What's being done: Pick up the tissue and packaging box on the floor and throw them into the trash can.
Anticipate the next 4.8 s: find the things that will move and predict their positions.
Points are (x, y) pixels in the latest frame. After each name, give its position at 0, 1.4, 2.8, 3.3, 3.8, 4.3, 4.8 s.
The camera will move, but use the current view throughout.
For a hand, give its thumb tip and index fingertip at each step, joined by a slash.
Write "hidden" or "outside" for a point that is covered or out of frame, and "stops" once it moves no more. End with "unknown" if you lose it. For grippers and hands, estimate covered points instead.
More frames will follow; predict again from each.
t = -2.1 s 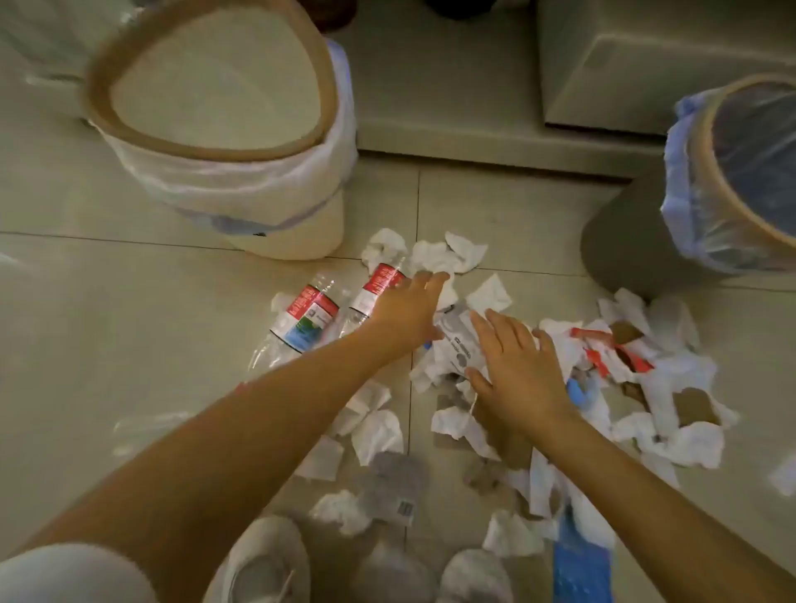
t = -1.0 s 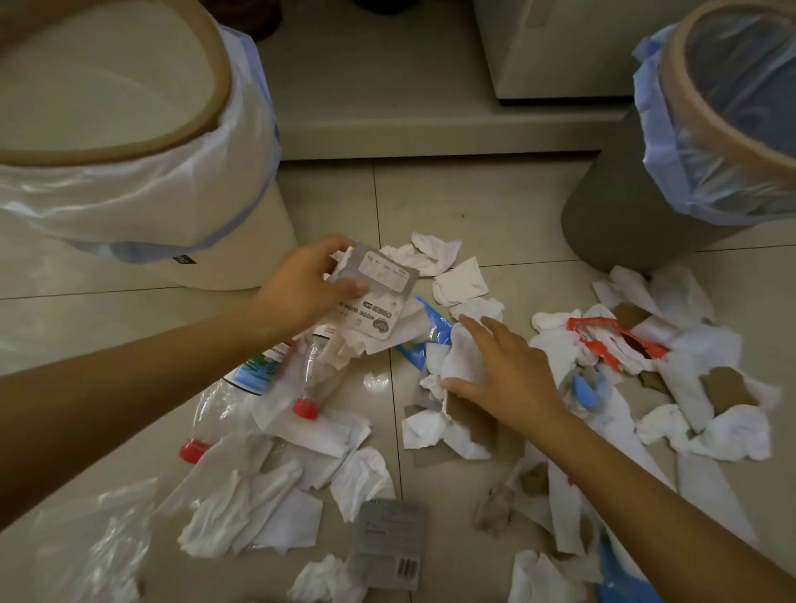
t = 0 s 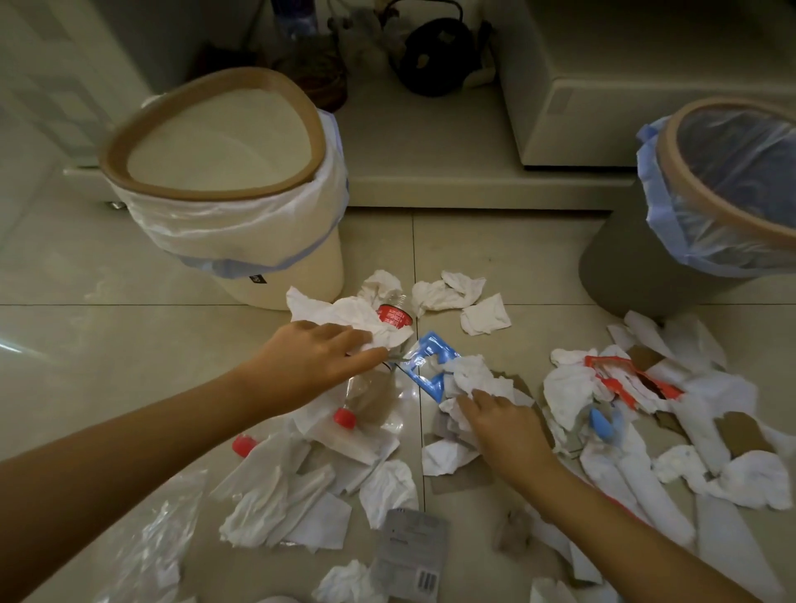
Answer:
grey packaging card with tissue: (351, 321) (140, 120) hidden hidden hidden hidden hidden
small white tissue wad: (473, 383) (96, 61) hidden hidden hidden hidden hidden
empty water bottle with red cap: (376, 361) (376, 361) (421, 333) (424, 353) (457, 294) (526, 271) (606, 235)
empty water bottle with red cap: (264, 425) (264, 425) (264, 425) (264, 425) (264, 425) (397, 319) (506, 206)
left hand: (330, 371)/(382, 342) (173, 152)/(142, 95) (439, 341)/(430, 285) (415, 311)/(430, 298) (291, 373)/(357, 367) (368, 351)/(373, 295) (494, 269)/(471, 207)
right hand: (487, 467)/(475, 417) (197, 148)/(173, 138) (457, 366)/(468, 318) (443, 363)/(446, 305) (443, 337)/(464, 286) (508, 316)/(544, 253) (566, 292)/(617, 220)

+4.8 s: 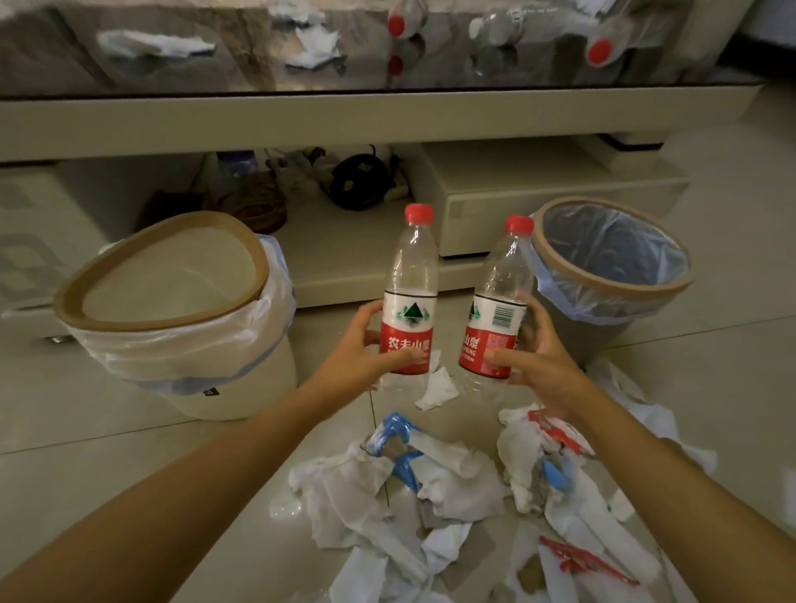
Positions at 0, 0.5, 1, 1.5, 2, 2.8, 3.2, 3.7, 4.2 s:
empty water bottle with red cap: (498, 311) (613, 193) (663, 180) (595, 233) hidden hidden hidden hidden hidden
empty water bottle with red cap: (409, 305) (573, 176) (626, 161) hidden hidden hidden hidden hidden hidden
small crumpled white tissue: (333, 381) (333, 381) (333, 381) (333, 381) (333, 381) (333, 381) (385, 365) (357, 387) (314, 328)
bunch of crumpled white tissues: (435, 383) (435, 383) (435, 383) (435, 383) (435, 383) (435, 383) (417, 374) (403, 413) (355, 354)
left hand: (420, 350)/(395, 302) (549, 244)/(520, 184) (599, 217)/(585, 180) (570, 238)/(557, 200) (410, 339)/(416, 310) (412, 386)/(382, 343) (390, 383)/(394, 356) (358, 405)/(358, 403) (306, 374)/(321, 345)
right hand: (484, 359)/(510, 296) (577, 250)/(634, 182) (619, 224)/(694, 172) (594, 238)/(633, 202) (459, 324)/(455, 307) (434, 401)/(415, 353) (436, 396)/(401, 367) (425, 435)/(411, 411) (371, 356)/(355, 343)

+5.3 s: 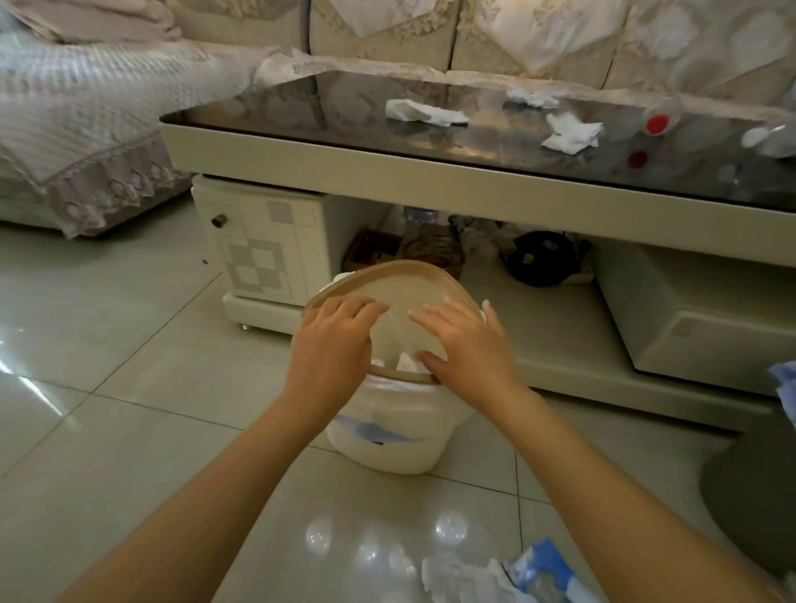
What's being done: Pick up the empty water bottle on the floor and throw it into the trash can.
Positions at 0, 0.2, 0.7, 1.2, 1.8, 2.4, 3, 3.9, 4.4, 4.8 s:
blue plastic packaging: (542, 569) (542, 569) (542, 569) (542, 569) (563, 576) (564, 588) (554, 529) (390, 365) hidden hidden
bunch of flat white tissues: outside outside outside outside outside outside outside (437, 317) hidden hidden
left hand: (360, 334)/(383, 308) (421, 361)/(430, 340) (528, 560)/(546, 516) outside/(581, 566) outside/(532, 531) (552, 578)/(544, 533) (533, 530)/(535, 513) (365, 292)/(359, 270) (406, 342)/(411, 318) (489, 509)/(498, 475)
right hand: (416, 347)/(409, 303) (453, 380)/(449, 349) (608, 596)/(592, 541) outside outside outside outside (442, 319)/(465, 290) (449, 315)/(440, 312) (523, 482)/(511, 482)

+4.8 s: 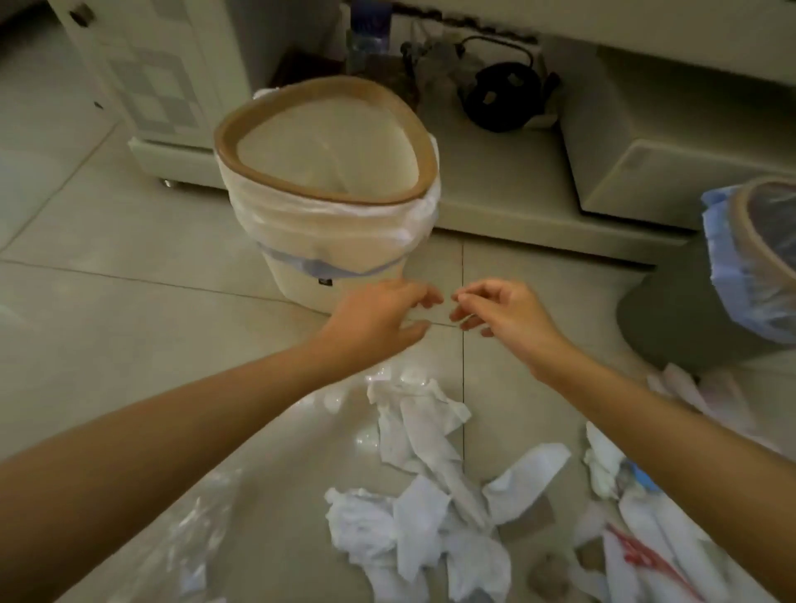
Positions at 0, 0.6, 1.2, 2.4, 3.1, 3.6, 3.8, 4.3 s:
long white tissue: (418, 428) (418, 428) (454, 430) (467, 339) (385, 107) (332, 156) (313, 174) hidden
creased white tissue: (478, 564) (478, 564) (478, 564) (496, 421) (418, 185) hidden hidden hidden
left hand: (431, 321)/(440, 294) (389, 437)/(456, 408) (429, 396)/(457, 389) (443, 334)/(456, 323) (340, 127)/(379, 62) (279, 153)/(282, 113) (298, 156)/(304, 113) (456, 299)/(466, 268)
right hand: (463, 296)/(452, 299) (473, 477)/(465, 427) (468, 555)/(479, 467) (514, 418)/(509, 400) (437, 176)/(427, 149) (330, 145)/(316, 120) (341, 156)/(337, 131) (508, 320)/(508, 291)

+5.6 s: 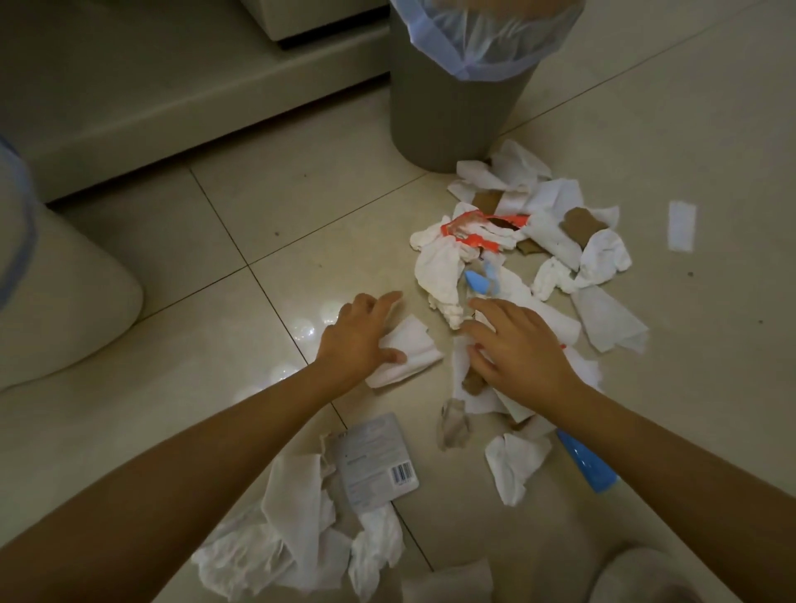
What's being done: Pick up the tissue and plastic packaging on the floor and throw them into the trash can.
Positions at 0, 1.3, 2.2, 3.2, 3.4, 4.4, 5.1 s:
folded white tissue: (405, 351) (347, 285) (325, 291) (240, 302) (164, 265) hidden hidden
crumpled white tissue wad: (439, 269) (411, 243) (376, 296) (326, 296) (230, 237) hidden hidden
red packaging strip with tissues: (480, 231) (474, 216) (469, 239) stops
left hand: (405, 355)/(396, 294) (336, 281)/(324, 260) (317, 287)/(305, 265) (226, 308)/(239, 275) (147, 301)/(153, 251) outside (325, 230)/(314, 166)
right hand: (475, 344)/(468, 326) (413, 259)/(442, 203) (381, 318)/(385, 248) (358, 338)/(333, 307) (276, 269)/(239, 239) outside (391, 277)/(381, 232)

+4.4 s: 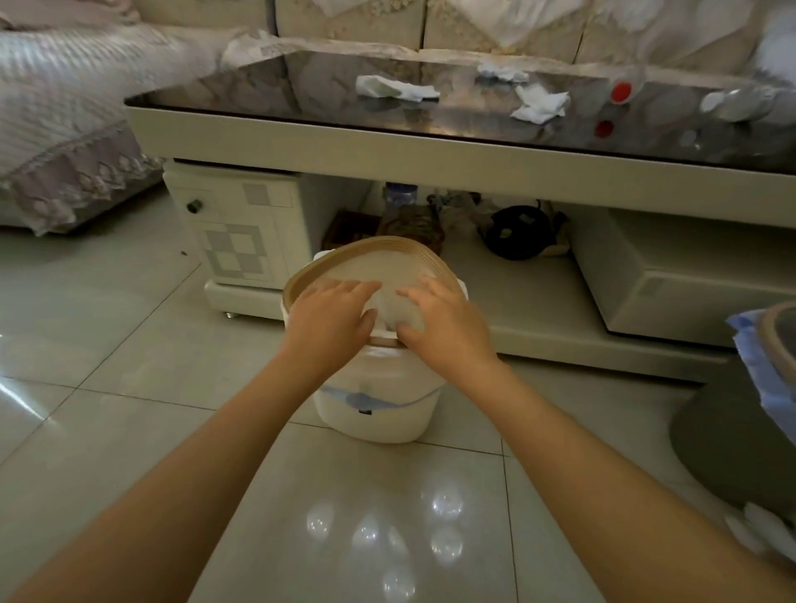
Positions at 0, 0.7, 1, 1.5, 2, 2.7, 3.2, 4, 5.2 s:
red packaging strip with tissues: (757, 602) (757, 602) (757, 602) outside outside (706, 598) outside outside (697, 580)
left hand: (375, 303)/(378, 274) (637, 504)/(650, 452) outside/(754, 562) outside/(764, 588) (678, 602)/(703, 600) outside/(700, 539) outside outside (638, 580)/(681, 540)
right hand: (400, 318)/(398, 283) (678, 586)/(682, 537) outside outside outside outside/(729, 600) outside outside outside

